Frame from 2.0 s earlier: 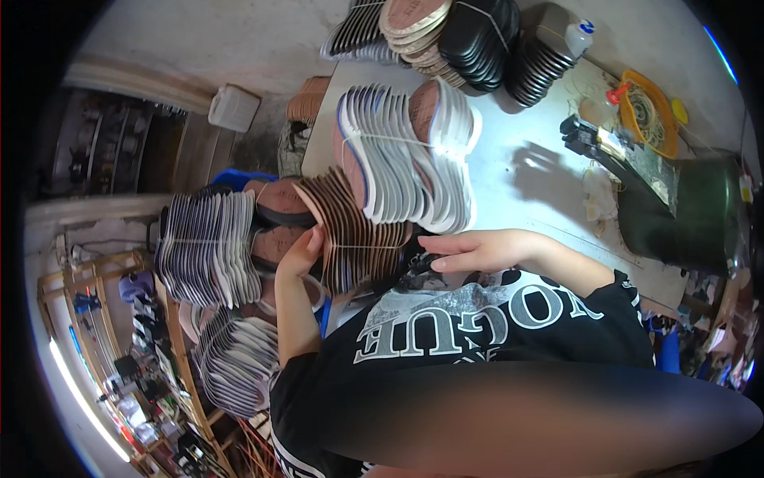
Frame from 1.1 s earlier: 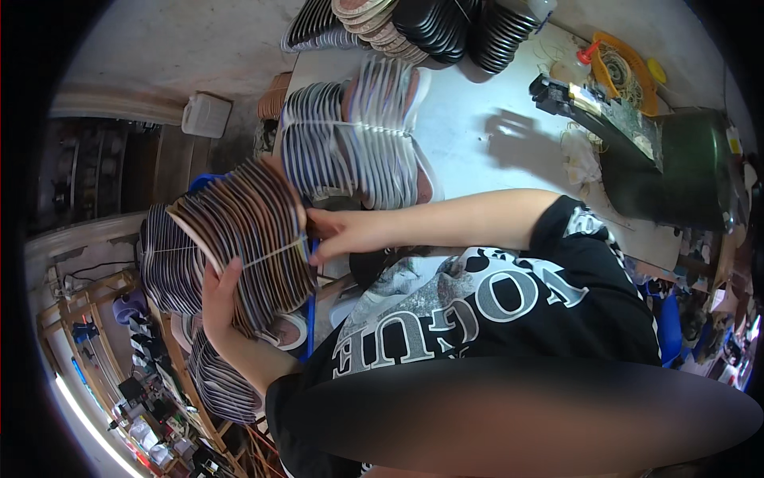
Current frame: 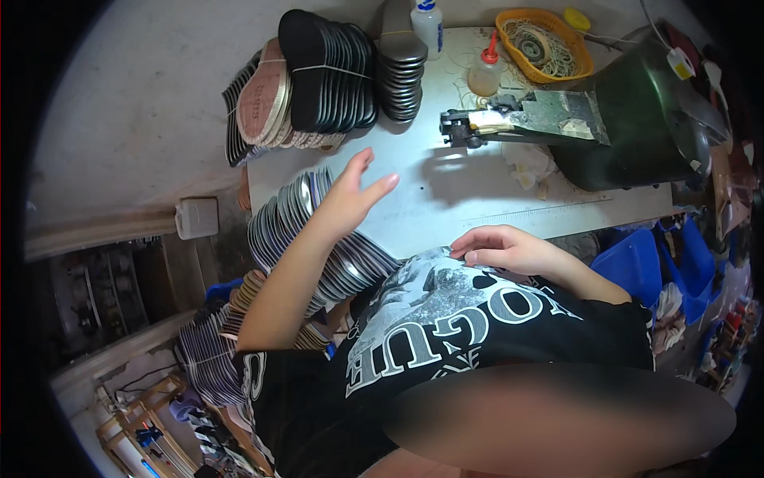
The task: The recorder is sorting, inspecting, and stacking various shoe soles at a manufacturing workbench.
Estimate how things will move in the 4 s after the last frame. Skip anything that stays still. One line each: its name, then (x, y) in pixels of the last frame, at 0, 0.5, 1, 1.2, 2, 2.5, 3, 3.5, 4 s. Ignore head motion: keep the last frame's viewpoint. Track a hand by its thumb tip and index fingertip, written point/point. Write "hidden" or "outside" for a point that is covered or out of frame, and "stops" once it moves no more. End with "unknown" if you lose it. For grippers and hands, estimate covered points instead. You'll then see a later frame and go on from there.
bundle of dark gray insoles: (401, 62) (405, 58) (415, 53) (411, 55) (430, 50) (423, 52) (420, 26) (205, 90) (222, 87)
left hand: (394, 179)/(370, 153) (398, 101)/(401, 118) (411, 87)/(411, 107) (411, 82)/(422, 105) (407, 68)/(420, 87) (402, 60)/(421, 84) (394, 31)/(423, 58) (153, 103)/(171, 95) (189, 103)/(190, 104)
right hand: (470, 262)/(456, 254) (504, 250)/(481, 230) (447, 20)/(438, 3) (445, 30)/(419, 5) (435, 19)/(442, 5) (419, 29)/(439, 12) (380, 9)/(424, 16) (177, 66)/(202, 70) (223, 90)/(242, 68)

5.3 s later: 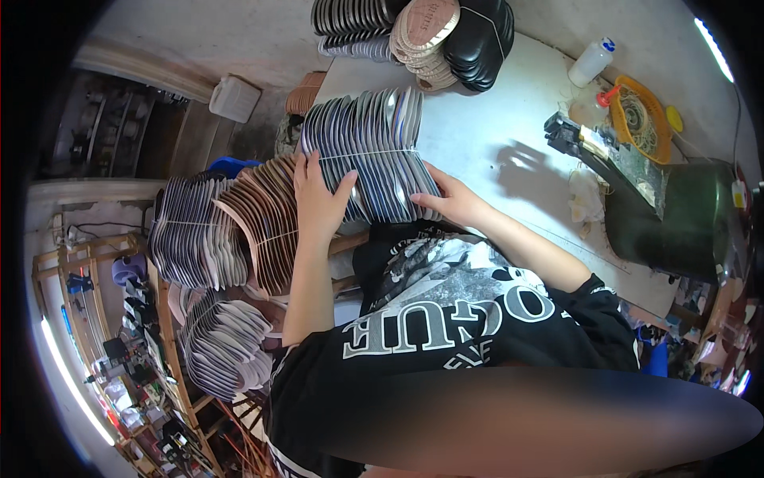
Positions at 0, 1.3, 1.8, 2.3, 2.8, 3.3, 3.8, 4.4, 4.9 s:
bundle of brown insoles: (263, 223) (292, 212) (188, 285) (199, 292) stops
stack of silver-edged insoles: (368, 155) (348, 167) (348, 167) (348, 167) (371, 154) (377, 149) (391, 145) (402, 144) (405, 144)
thin white rubber band: (368, 153) (368, 153) (368, 153) (368, 153) (365, 170) (404, 197) (422, 230) hidden hidden
left hand: (351, 175)/(312, 152) (276, 228)/(265, 222) (190, 319)/(185, 301) (234, 269)/(195, 287) (344, 144)/(328, 132) (350, 124)/(324, 106) (456, 167)/(466, 142) (461, 144)/(464, 116) (459, 177)/(464, 153)
right hand: (417, 198)/(419, 164) (320, 242)/(314, 216) (227, 273)/(180, 229) (378, 161)/(371, 135) (344, 203)/(353, 181) (372, 252)/(370, 246) (443, 250)/(448, 242) (552, 208)/(559, 200) (479, 162)/(470, 168)

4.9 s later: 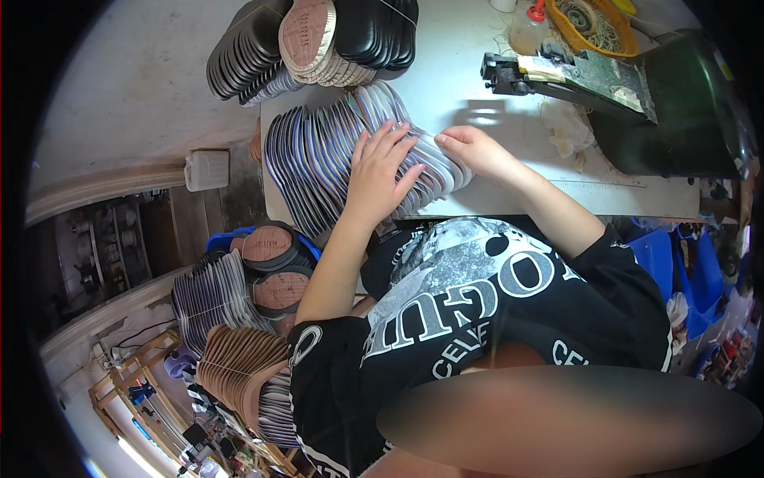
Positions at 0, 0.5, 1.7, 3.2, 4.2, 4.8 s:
stack of silver-edged insoles: (352, 161) (367, 152) stops
pink insole with silver edging: (432, 143) (442, 130) (495, 86) (504, 58) (480, 59) (466, 107)
left hand: (420, 167)/(414, 142) (423, 169)/(401, 140) (472, 30)/(465, 26) (516, 61)/(500, 43) (516, 60)/(480, 48) (520, 81)/(487, 89)
right hand: (437, 141)/(432, 149) (495, 162)/(493, 161) (536, 153)/(515, 163) (541, 71)/(510, 79) stops

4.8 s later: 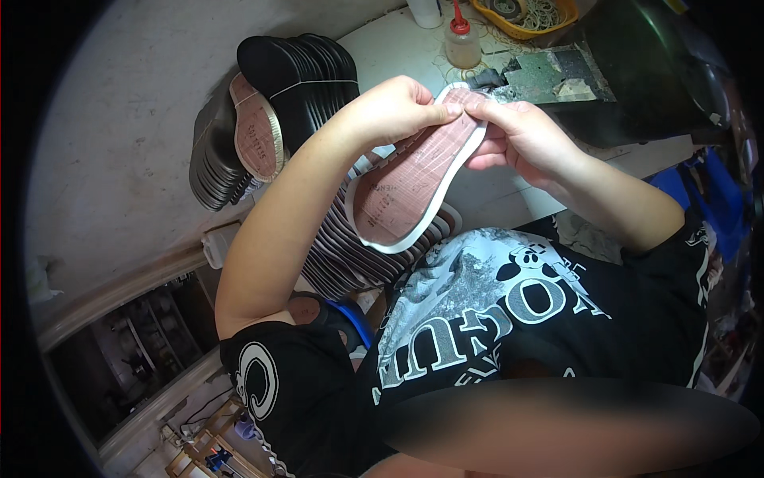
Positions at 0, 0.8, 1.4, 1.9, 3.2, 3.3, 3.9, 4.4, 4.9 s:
pink insole with silver edging: (418, 167) (484, 149) (395, 157) (424, 152) (455, 127) (452, 126) (441, 116) (436, 117) (426, 123)
left hand: (460, 118)/(435, 134) (464, 84)/(431, 117) (331, 87)/(368, 88) (368, 95)/(379, 88) (452, 71)/(444, 30) (451, 84)/(448, 43) (448, 97)/(431, 79) (440, 90)/(422, 88) (425, 97)/(407, 104)
right hand: (474, 103)/(455, 121) (505, 183)/(490, 177) (442, 220)/(443, 208) (471, 217)/(457, 197) (466, 151)/(448, 156) (465, 148)/(446, 154) (470, 131)/(445, 143) (474, 114)/(444, 134) (478, 102)/(450, 127)

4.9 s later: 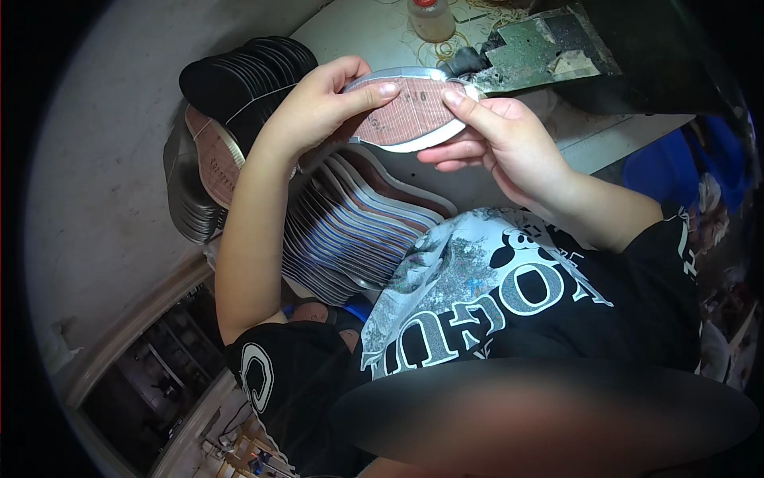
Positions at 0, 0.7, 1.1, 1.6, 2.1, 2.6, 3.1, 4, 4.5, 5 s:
bundle of black insoles: (245, 86) (245, 86) (245, 86) (245, 86) (245, 86) (245, 86) (245, 86) (235, 76) (255, 33) (156, 72)
bundle of gold-edged insoles: (215, 159) (215, 159) (215, 159) (215, 159) (215, 159) (215, 159) (229, 172) (239, 158) (237, 151) (253, 147)
pink insole with silver edging: (400, 114) (400, 128) (453, 134) (447, 133) (432, 104) (417, 155) stops
left hand: (393, 88)/(374, 96) (404, 89)/(397, 115) (433, 100)/(436, 145) (422, 111)/(414, 150) (398, 68)/(391, 107) (357, 186)/(364, 192) (258, 111)/(227, 116) (272, 97)/(244, 100) (281, 90)/(246, 92) (141, 155)/(141, 160)
right hand: (455, 89)/(426, 120) (436, 80)/(426, 100) (452, 134)/(447, 135) (451, 136)/(434, 140) (474, 141)/(469, 156) (458, 178)/(474, 176) (282, 119)/(316, 91) (253, 134)/(227, 113) (246, 68)/(264, 58) (143, 69)/(170, 53)

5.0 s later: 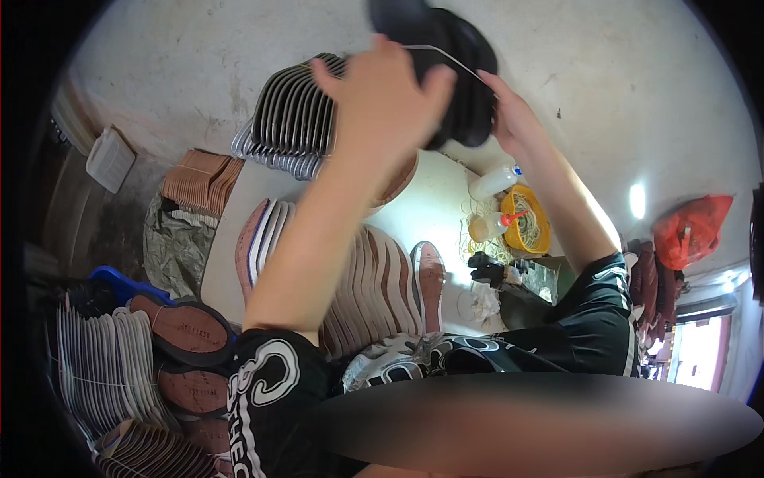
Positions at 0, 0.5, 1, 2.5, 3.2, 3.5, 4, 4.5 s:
bundle of black insoles: (444, 66) (373, 93) (386, 91) stops
pink insole with silver edging: (430, 284) (430, 284) (419, 291) (455, 264) hidden hidden hidden hidden
pink insole with silver edging: hidden hidden hidden (432, 309) (478, 313) (477, 290) (478, 302) (470, 284)
left hand: (445, 85)/(390, 57) (339, 73)/(330, 63) (398, 322)/(396, 287) (421, 278)/(410, 252) (487, 289)/(484, 271) (486, 250)/(480, 236) (480, 251)/(463, 236) (469, 231)/(464, 229)
right hand: (479, 76)/(461, 82) (481, 143)/(461, 127) (436, 333)/(438, 326) (454, 335)/(440, 329) (482, 353)/(455, 328) (480, 303)/(468, 312) (499, 301)/(483, 294) (490, 316)/(474, 303)

